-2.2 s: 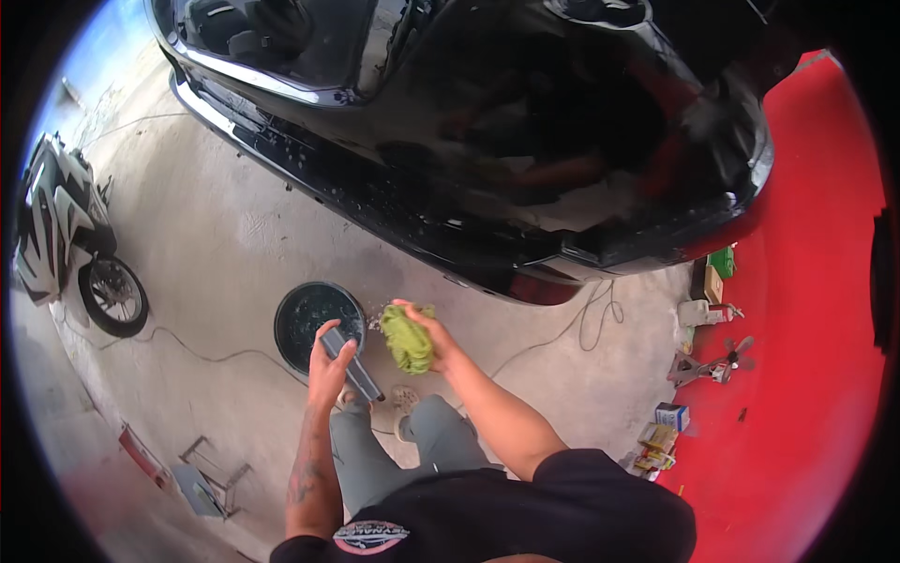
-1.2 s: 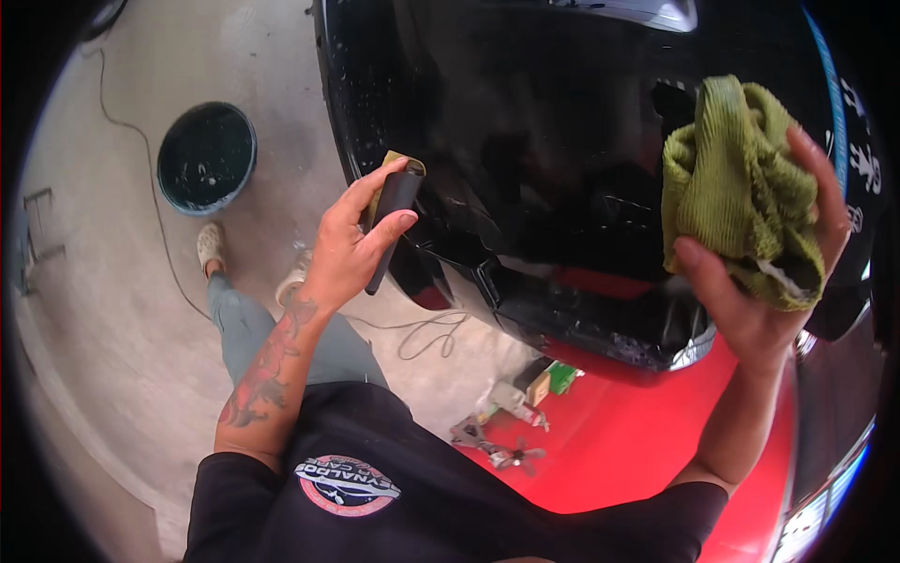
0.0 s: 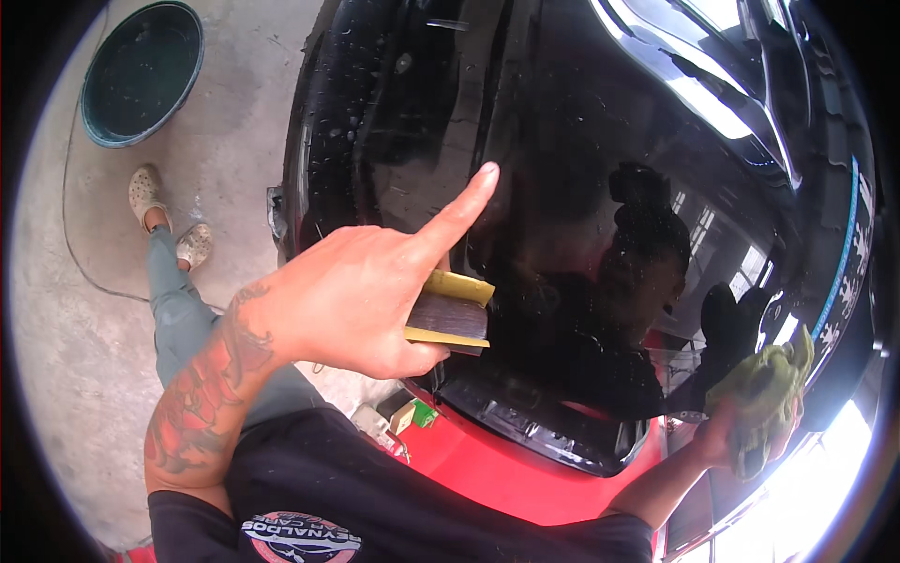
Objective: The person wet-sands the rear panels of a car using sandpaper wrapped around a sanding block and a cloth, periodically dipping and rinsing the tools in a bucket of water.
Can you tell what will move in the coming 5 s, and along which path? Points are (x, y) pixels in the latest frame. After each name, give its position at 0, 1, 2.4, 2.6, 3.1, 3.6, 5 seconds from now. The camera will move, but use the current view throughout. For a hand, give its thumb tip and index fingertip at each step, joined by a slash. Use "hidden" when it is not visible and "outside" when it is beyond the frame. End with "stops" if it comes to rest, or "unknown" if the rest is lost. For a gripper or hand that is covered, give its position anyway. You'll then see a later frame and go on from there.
sanding block wrapped in gray sandpaper: (450, 312) (471, 346) (484, 223) (479, 239) (492, 228) (484, 244) (489, 232)
left hand: (420, 337)/(481, 167) (431, 361)/(517, 212) (474, 245)/(488, 187) (475, 251)/(490, 195) (484, 257)/(494, 199) (481, 255)/(494, 195) (479, 253)/(498, 191)
right hand: (737, 399)/(787, 395) (757, 414)/(797, 409) (753, 397)/(796, 404) (753, 396)/(797, 402) (752, 391)/(797, 401) (752, 389)/(797, 403) (759, 379)/(802, 395)

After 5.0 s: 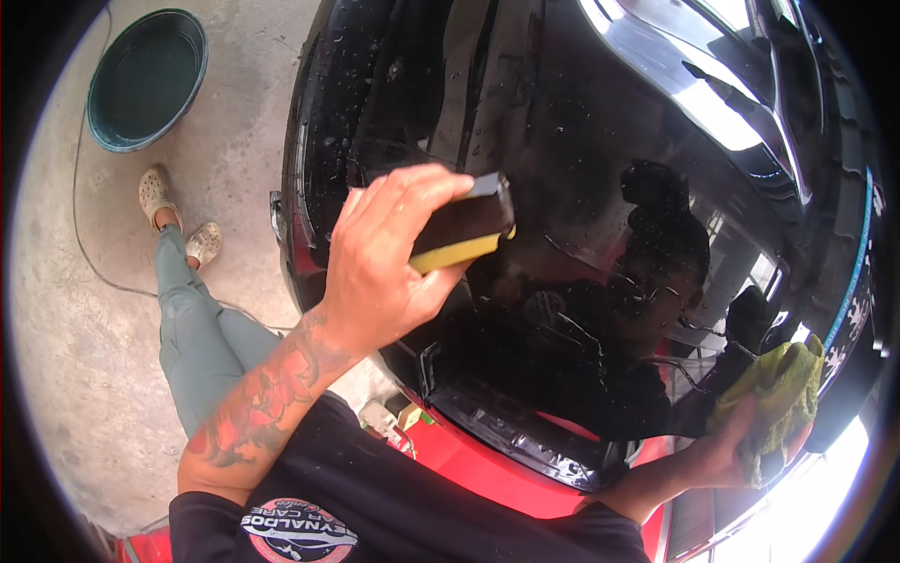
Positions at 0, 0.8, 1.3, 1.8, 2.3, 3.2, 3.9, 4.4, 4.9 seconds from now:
sanding block wrapped in gray sandpaper: (460, 224) (464, 206) (458, 228) (452, 244) (461, 207) (469, 229) (468, 208) (466, 249) (471, 212)
left hand: (453, 246)/(465, 182) (452, 238)/(462, 176) (453, 247)/(461, 185) (454, 255)/(457, 192) (448, 229)/(460, 168) (478, 250)/(462, 195) (460, 232)/(466, 172) (465, 257)/(477, 192) (455, 233)/(468, 169)

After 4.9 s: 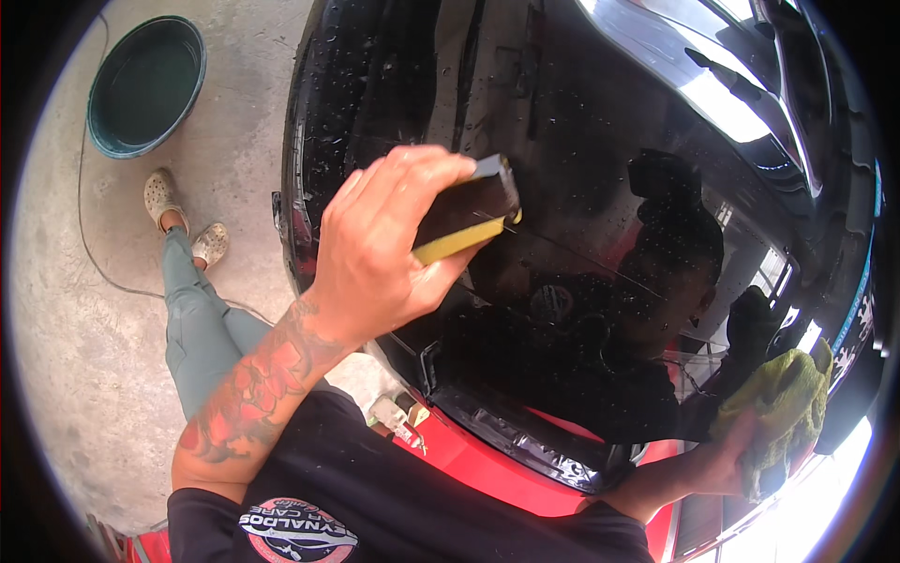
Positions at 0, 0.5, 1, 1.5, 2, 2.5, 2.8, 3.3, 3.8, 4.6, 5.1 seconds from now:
sanding block wrapped in gray sandpaper: (465, 210) (464, 216) (453, 232) (473, 196) (398, 283) (437, 317) (439, 331) (417, 280) (447, 229) (455, 221) (461, 204)
olive green cloth: (779, 415) (778, 415) (777, 414) (777, 412) (778, 390) (777, 387) (776, 388) (772, 394) (772, 400) stops
left hand: (451, 231)/(460, 166) (454, 238)/(466, 175) (450, 244)/(461, 178) (459, 223)/(470, 163) (387, 299)/(393, 240) (400, 330)/(484, 163) (403, 342)/(494, 182) (418, 301)/(441, 217) (445, 245)/(456, 184) (454, 239)/(466, 176) (450, 232)/(465, 168)
right hand: (762, 399)/(808, 423) (760, 398)/(805, 422) (758, 400)/(804, 421) (759, 395)/(810, 420) (760, 381)/(812, 400) (757, 377)/(814, 391) (757, 378)/(814, 392) (752, 383)/(811, 400) (749, 385)/(810, 407) stops

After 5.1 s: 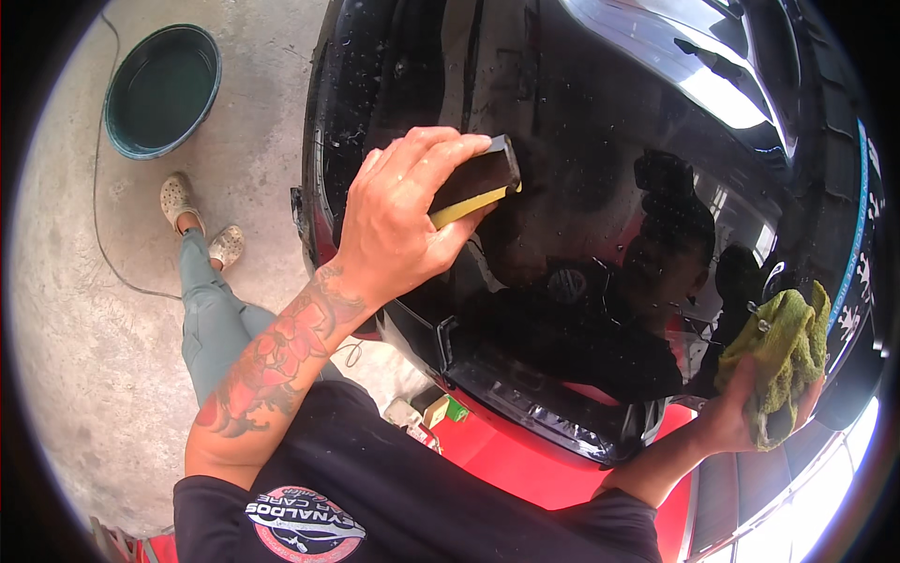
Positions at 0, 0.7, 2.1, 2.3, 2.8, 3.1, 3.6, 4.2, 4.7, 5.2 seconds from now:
sanding block wrapped in gray sandpaper: (472, 180) (479, 159) (470, 233) (468, 235) (467, 242) (465, 235) (462, 219) (464, 207) (399, 233) (95, 196)
olive green cloth: (779, 359) (777, 362) (766, 375) (774, 372) (766, 385) (760, 390) (760, 392) (757, 394) (753, 371) (324, 132)
left hand: (464, 207)/(475, 147) (474, 176)/(482, 118) (504, 219)/(460, 176) (499, 220)/(456, 180) (496, 221)/(452, 178) (492, 220)/(448, 178) (487, 217)/(450, 169) (480, 224)/(483, 153) (407, 249)/(412, 186) (86, 205)/(144, 159)
right hand: (756, 347)/(816, 367) (760, 348)/(815, 373) (747, 345)/(814, 359) (735, 335)/(808, 336) (536, 217)/(545, 140) (515, 208)/(507, 133) (504, 205)/(486, 132) (462, 227)/(455, 157) (512, 251)/(537, 168) (292, 186)/(388, 111)

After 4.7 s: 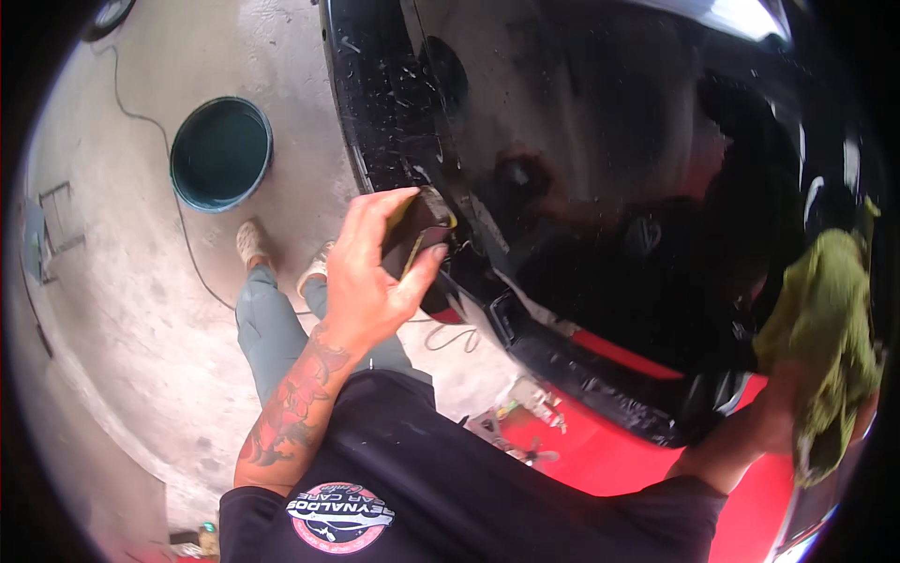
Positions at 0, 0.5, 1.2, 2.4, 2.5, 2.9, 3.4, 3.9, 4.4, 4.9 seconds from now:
sanding block wrapped in gray sandpaper: (416, 234) (175, 264) (170, 223) (63, 221) (62, 222) (69, 223) (97, 241) (92, 232) (31, 269) hidden
olive green cloth: (823, 345) (308, 182) (200, 198) (62, 202) (61, 203) (69, 201) (103, 228) (110, 215) (46, 236) (49, 202)
small green sandpaper piece: hidden (35, 233) (35, 233) (36, 249) (35, 248) hidden hidden (143, 205) (313, 307) (259, 408)
left hand: (431, 245)/(414, 191) (169, 273)/(207, 227) (164, 184)/(201, 177) (56, 211)/(68, 193) (55, 211)/(66, 194) (64, 207)/(73, 196) (93, 221)/(103, 216) (84, 207)/(102, 194) unknown
right hand: (522, 228)/(532, 137) (303, 226)/(339, 153) (192, 202)/(225, 154) (48, 219)/(40, 220) (49, 220)/(41, 218) (38, 228)/(35, 224) (48, 196)/(54, 180) (149, 220)/(166, 194) (312, 309)/(324, 288) (253, 413)/(265, 404)

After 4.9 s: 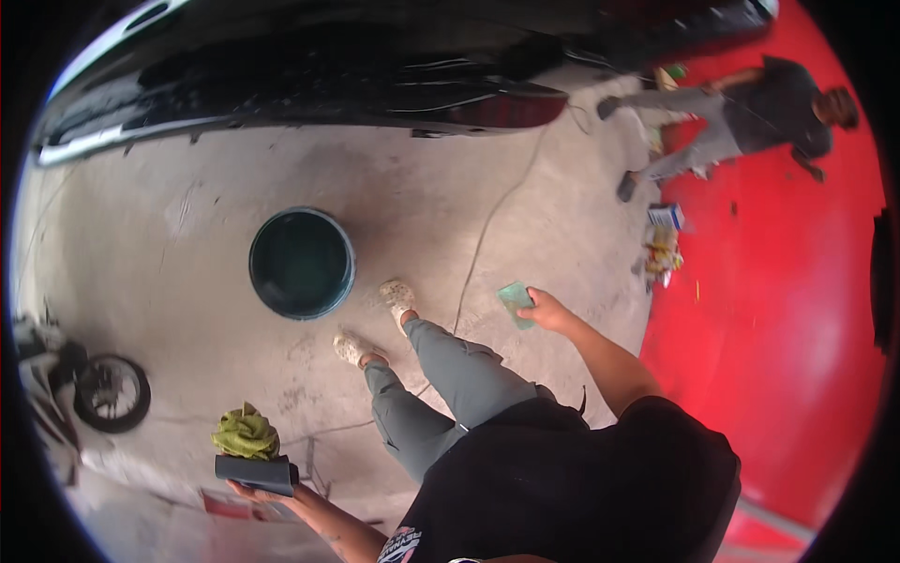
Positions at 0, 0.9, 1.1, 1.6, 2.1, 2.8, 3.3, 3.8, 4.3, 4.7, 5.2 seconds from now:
sanding block wrapped in gray sandpaper: (256, 473) (200, 411) (198, 428) (256, 472) (259, 475) (243, 487) (271, 537) (299, 543) (280, 531) (267, 522) (257, 510)
olive green cloth: (247, 432) (208, 368) (205, 378) (257, 427) (265, 454) (250, 462) (272, 506) (299, 513) (280, 501) (265, 494) (258, 481)
small green sandpaper piece: (517, 304) (601, 365) (631, 343) (559, 395) (545, 461) (554, 468) (598, 420) (594, 414) (579, 427) (576, 430) (577, 435)
left hand: (226, 474)/(222, 445) (169, 404)/(172, 371) (169, 421)/(170, 381) (200, 477)/(202, 427) (221, 469)/(229, 444) (213, 486)/(218, 461) (246, 548)/(237, 516) (275, 555)/(267, 525) (253, 542)/(246, 511) (243, 533)/(235, 503) (232, 521)/(225, 490)
right hand: (518, 311)/(518, 297) (505, 344)/(509, 325) (503, 316)/(506, 296) (515, 368)/(514, 362) (529, 422)/(532, 410) (509, 430)/(516, 420) (531, 380)/(535, 368) (537, 378)/(541, 369) (524, 390)/(528, 381) stops

